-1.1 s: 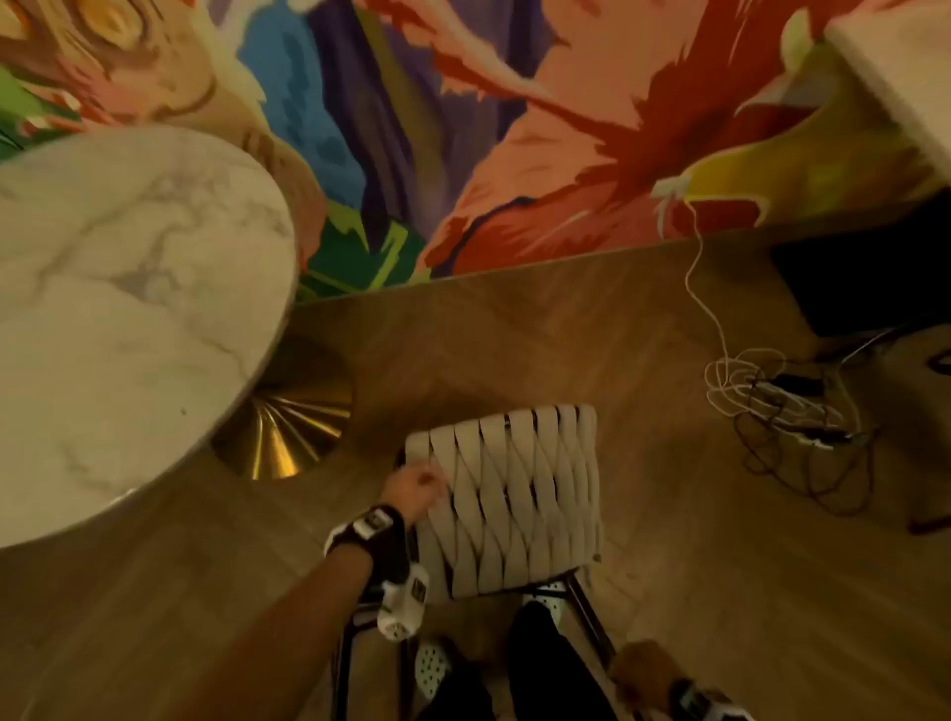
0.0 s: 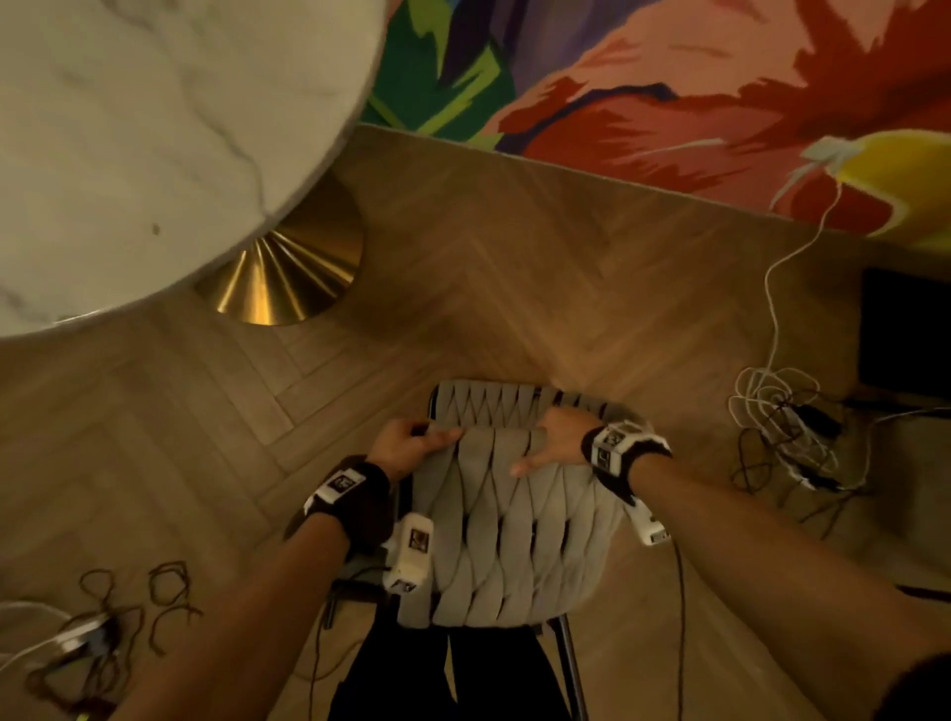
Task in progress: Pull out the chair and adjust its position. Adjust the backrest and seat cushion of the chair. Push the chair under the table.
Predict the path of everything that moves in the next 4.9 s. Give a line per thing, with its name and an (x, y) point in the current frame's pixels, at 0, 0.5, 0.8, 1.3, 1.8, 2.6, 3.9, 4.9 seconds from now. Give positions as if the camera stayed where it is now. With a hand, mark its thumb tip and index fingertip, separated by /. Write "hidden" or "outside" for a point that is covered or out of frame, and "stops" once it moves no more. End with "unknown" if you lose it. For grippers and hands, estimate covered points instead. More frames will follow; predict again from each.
grey woven chair with dark seat: (508, 520) (555, 398) (578, 257) (551, 339) (572, 383) (586, 289) (571, 162) (535, 140)
left hand: (462, 428)/(452, 434) (481, 322)/(473, 345) (479, 418)/(479, 372) (442, 558)/(440, 512) (401, 564)/(388, 550) (429, 452)/(417, 441) (499, 352)/(499, 332) (430, 324)/(450, 299)
right hand: (505, 473)/(539, 453) (580, 402)/(626, 382) (591, 433)/(625, 406) (528, 578)/(539, 531) (577, 576)/(582, 566) (682, 426)/(677, 428) (723, 117)/(740, 127) (611, 343)/(595, 321)

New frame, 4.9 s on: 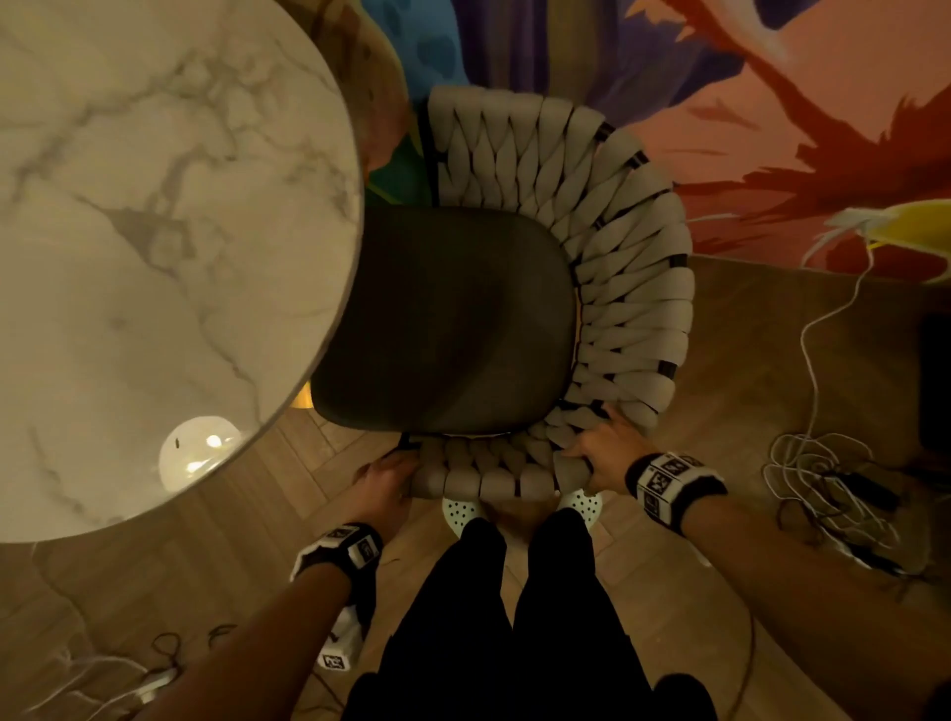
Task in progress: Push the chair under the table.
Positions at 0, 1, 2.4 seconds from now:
left hand: (409, 490)/(430, 458) (386, 477)/(406, 455) (363, 449)/(368, 458)
right hand: (583, 498)/(573, 465) (565, 484)/(537, 455) (624, 377)/(632, 361)

